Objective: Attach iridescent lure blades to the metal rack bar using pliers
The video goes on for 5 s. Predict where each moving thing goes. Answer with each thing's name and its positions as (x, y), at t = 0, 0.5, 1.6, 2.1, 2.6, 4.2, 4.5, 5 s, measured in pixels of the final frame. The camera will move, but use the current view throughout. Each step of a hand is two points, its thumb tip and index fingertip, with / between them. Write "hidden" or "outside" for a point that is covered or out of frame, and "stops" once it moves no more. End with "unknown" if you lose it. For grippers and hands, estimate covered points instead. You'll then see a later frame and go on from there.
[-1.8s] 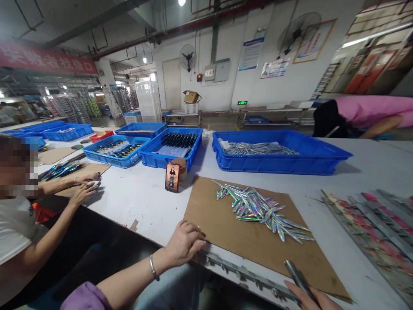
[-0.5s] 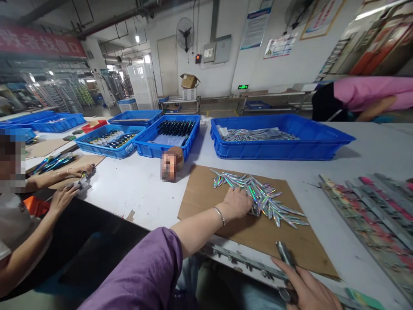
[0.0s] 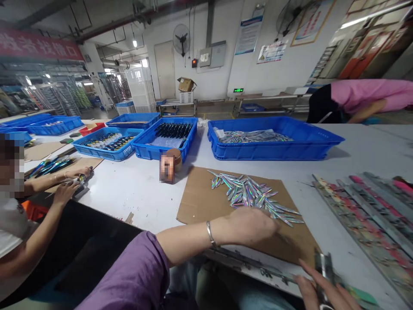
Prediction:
iridescent lure blade: (281, 236) hidden (364, 272) (375, 280) (368, 277) hidden hidden (366, 278)
left hand: (265, 229)/(265, 232) outside (360, 276)/(347, 278) (366, 284)/(347, 283) (356, 279)/(339, 279) (234, 193)/(228, 194) (228, 188)/(228, 191) (259, 214)/(248, 217)

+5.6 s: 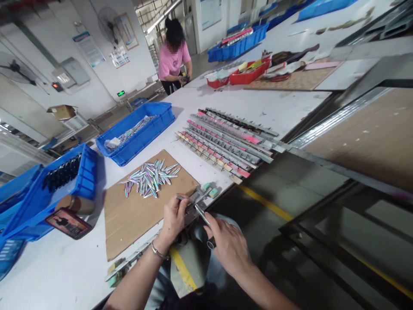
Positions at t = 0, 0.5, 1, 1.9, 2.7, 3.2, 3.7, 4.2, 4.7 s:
metal hand tool: (205, 220) (207, 221) (210, 219) (216, 246) (200, 230) (200, 231) (201, 229) (203, 229) (204, 230)
iridescent lure blade: (183, 198) (189, 198) (191, 198) (191, 201) stops
iridescent lure blade: hidden hidden hidden hidden (175, 205) (182, 208) (182, 207) (182, 207) (183, 210)
left hand: (186, 199)/(189, 201) (192, 199)/(193, 203) (192, 200)/(194, 203) (155, 196)/(150, 193) (180, 207)/(182, 209) (185, 210)/(187, 212) (186, 210)/(188, 212) (186, 211)/(188, 212) (183, 213)/(184, 211)
right hand: (210, 226)/(205, 216) (212, 215)/(204, 222) (216, 224)/(208, 216) (216, 240)/(218, 243) (203, 225)/(200, 230) (206, 225)/(199, 232) (203, 232)/(201, 227) (204, 232)/(202, 225) (204, 229)/(203, 231)

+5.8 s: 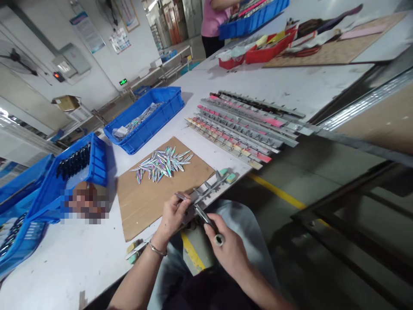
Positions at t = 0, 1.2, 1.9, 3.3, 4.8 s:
metal hand tool: (208, 222) (213, 225) (211, 224) (196, 232) (203, 231)
iridescent lure blade: (182, 197) (189, 199) stops
iridescent lure blade: hidden hidden (162, 179) (145, 206) (182, 207)
left hand: (189, 199)/(189, 200) (194, 202)/(195, 204) (166, 187)/(167, 187) (150, 201)/(150, 191) (185, 211)/(187, 212)
right hand: (207, 222)/(205, 219) (211, 223)/(208, 220) (209, 221)/(209, 223) (196, 235)/(195, 227) (205, 233)/(200, 225)

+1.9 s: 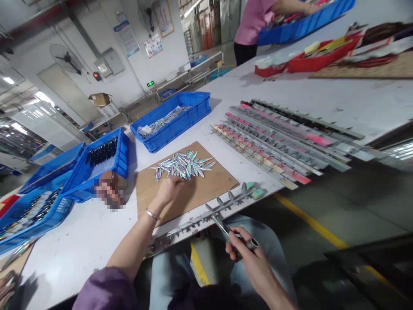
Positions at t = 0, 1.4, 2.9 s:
metal hand tool: (229, 234) (211, 239) (219, 240)
iridescent lure blade: (181, 179) (162, 202) (200, 211)
left hand: (184, 187)/(186, 188) (168, 198)/(168, 188) (204, 215)/(204, 216)
right hand: (229, 231)/(227, 234) (211, 242)/(210, 234) (221, 243)/(217, 233)

